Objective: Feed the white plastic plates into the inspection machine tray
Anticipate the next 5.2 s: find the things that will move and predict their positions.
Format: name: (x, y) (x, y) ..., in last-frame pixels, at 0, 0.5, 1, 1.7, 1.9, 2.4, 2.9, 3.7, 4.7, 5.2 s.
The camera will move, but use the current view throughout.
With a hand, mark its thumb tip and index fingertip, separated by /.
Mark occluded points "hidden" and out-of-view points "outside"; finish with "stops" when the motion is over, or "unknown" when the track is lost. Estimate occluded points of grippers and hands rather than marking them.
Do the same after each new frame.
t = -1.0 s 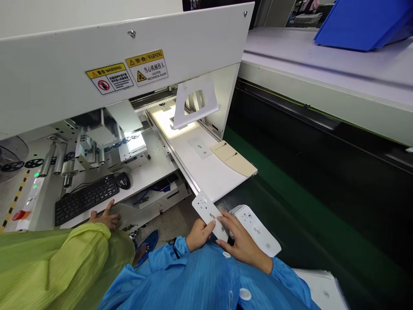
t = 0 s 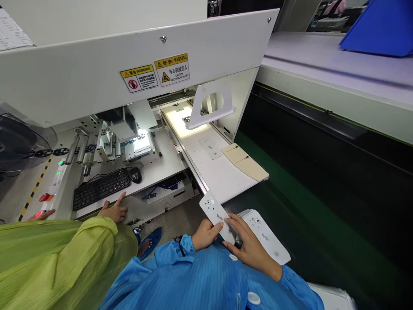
white plastic plate: (217, 216) (219, 215) (219, 216) (219, 217) (218, 221) (229, 210) (234, 181) (224, 165) (221, 156) (221, 158)
stack of white plastic plates: (266, 236) (266, 236) (266, 236) (266, 236) (266, 236) hidden hidden hidden hidden (258, 226)
left hand: (223, 222)/(223, 232) (221, 218)/(218, 231) (221, 218)/(219, 231) (222, 217)/(218, 231) (220, 218)/(218, 231) (220, 216)/(217, 231) (221, 216)/(217, 230) (218, 207)/(215, 223) (218, 206)/(215, 221) (224, 214)/(219, 229)
right hand: (225, 242)/(224, 219) (227, 239)/(226, 218) (227, 238)/(226, 218) (228, 237)/(227, 217) (229, 236)/(227, 216) (235, 222)/(235, 208) (238, 198)/(240, 186) (214, 186)/(219, 174) (214, 181)/(219, 170) (256, 235)/(263, 228)

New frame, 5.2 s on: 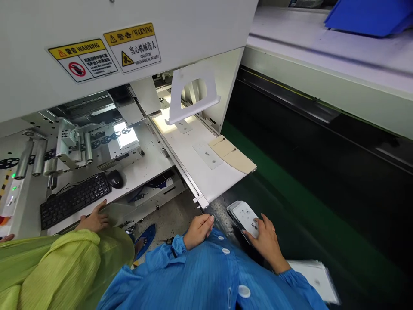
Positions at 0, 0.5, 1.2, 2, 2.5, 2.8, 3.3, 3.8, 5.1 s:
stack of white plastic plates: (248, 219) (249, 230) (259, 236) (236, 280) (254, 290) (257, 284) (242, 276) (237, 273) (206, 251)
left hand: (214, 217)/(210, 232) (216, 235)/(211, 249) (215, 249)/(210, 261) (230, 240)/(215, 214) (226, 248)/(218, 212) (230, 255)/(231, 226) (216, 246)/(221, 226) (216, 242)/(221, 219) (208, 222)/(207, 213)
right hand: (246, 229)/(252, 220) (250, 233)/(253, 225) (254, 239)/(258, 228) (231, 275)/(236, 253) (235, 285)/(238, 256) (243, 280)/(244, 253) (250, 240)/(251, 224) (248, 236)/(249, 220) (224, 244)/(226, 227)

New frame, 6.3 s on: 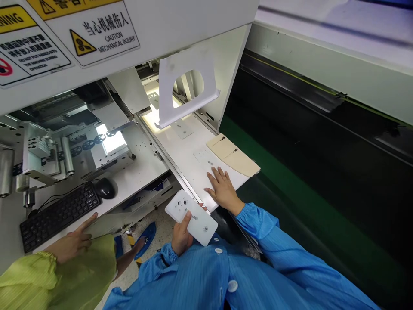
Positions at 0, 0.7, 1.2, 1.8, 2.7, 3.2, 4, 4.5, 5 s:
stack of white plastic plates: (192, 217) (191, 218) (192, 219) (192, 219) (190, 221) (203, 226) (238, 271) (241, 304) (244, 305)
left hand: (189, 209)/(193, 199) (189, 210)/(193, 201) (190, 211)/(191, 200) (190, 212)/(192, 201) (188, 213)/(191, 202) (202, 219)/(206, 207) (249, 277)/(246, 258) (261, 308)/(248, 271) outside/(248, 265)
right hand: (205, 188)/(207, 173) (208, 186)/(208, 172) (207, 185)/(209, 170) (202, 181)/(204, 167) (200, 183)/(202, 171) (212, 243)/(216, 220) (248, 307)/(252, 272) (272, 298)/(265, 276) outside/(268, 277)

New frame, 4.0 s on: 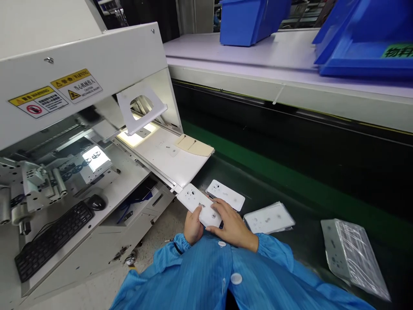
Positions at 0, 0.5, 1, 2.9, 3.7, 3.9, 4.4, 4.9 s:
stack of white plastic plates: (199, 207) (200, 221) (202, 221) (189, 199) (166, 202) (167, 200) (169, 198) (169, 197)
white plastic plate: hidden (213, 217) (214, 212) (212, 187) (183, 162) (182, 159) (182, 159) (180, 155)
left hand: (202, 204)/(204, 199) (208, 214)/(205, 205) (211, 215)/(204, 202) (202, 195)/(198, 187) (169, 195)/(170, 192) (170, 193)/(170, 190) (172, 191)/(172, 189) (172, 190)/(173, 189)
right hand: (209, 227)/(210, 206) (222, 215)/(220, 207) (219, 227)/(219, 204) (211, 209)/(216, 192) (189, 171)/(191, 163) (187, 169)/(189, 160) (181, 178)/(182, 167) (178, 174)/(180, 163)

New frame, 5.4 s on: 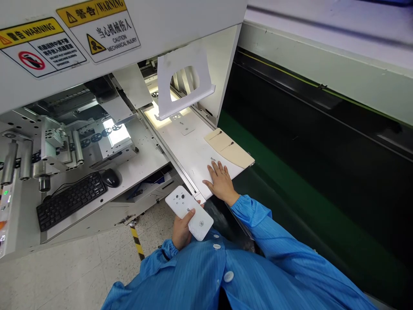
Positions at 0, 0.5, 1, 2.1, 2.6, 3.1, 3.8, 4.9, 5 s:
stack of white plastic plates: (189, 213) (189, 212) (189, 214) (199, 232) (206, 247) (210, 254) stops
white plastic plate: (213, 160) (211, 158) (211, 158) (212, 216) stops
white plastic plate: hidden hidden hidden (213, 227) (224, 243) (227, 247) (229, 248) (227, 245) (227, 245)
left hand: (195, 208)/(194, 200) (195, 208)/(194, 199) (195, 209)/(194, 201) (209, 230)/(208, 216) (219, 247)/(215, 226) (223, 256)/(217, 229) (222, 253)/(218, 231) stops

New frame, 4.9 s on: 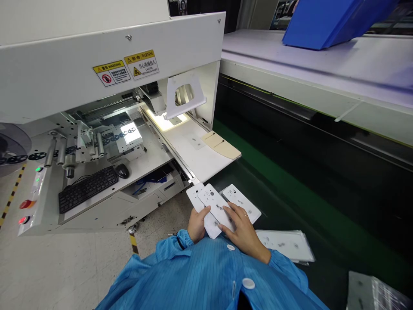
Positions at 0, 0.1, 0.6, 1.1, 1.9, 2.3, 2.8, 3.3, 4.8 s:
stack of white plastic plates: (204, 211) (204, 211) (204, 212) (204, 212) (205, 210) (205, 210) (202, 208) (195, 203) hidden
white plastic plate: (216, 207) (216, 207) (217, 207) (217, 207) (218, 206) (218, 206) (216, 204) (213, 168) (205, 152)
left hand: (211, 205)/(209, 197) (211, 204)/(209, 197) (212, 206)/(210, 198) (212, 206)/(210, 198) (213, 205)/(210, 196) (212, 204)/(210, 196) (209, 201)/(206, 194) (198, 195)/(199, 193) unknown
right hand: (220, 223)/(222, 207) (220, 224)/(222, 207) (221, 224)/(223, 207) (220, 224)/(223, 207) (221, 223)/(223, 206) (222, 222)/(223, 205) (219, 220)/(221, 204) (215, 178)/(216, 169) (199, 164)/(202, 156)

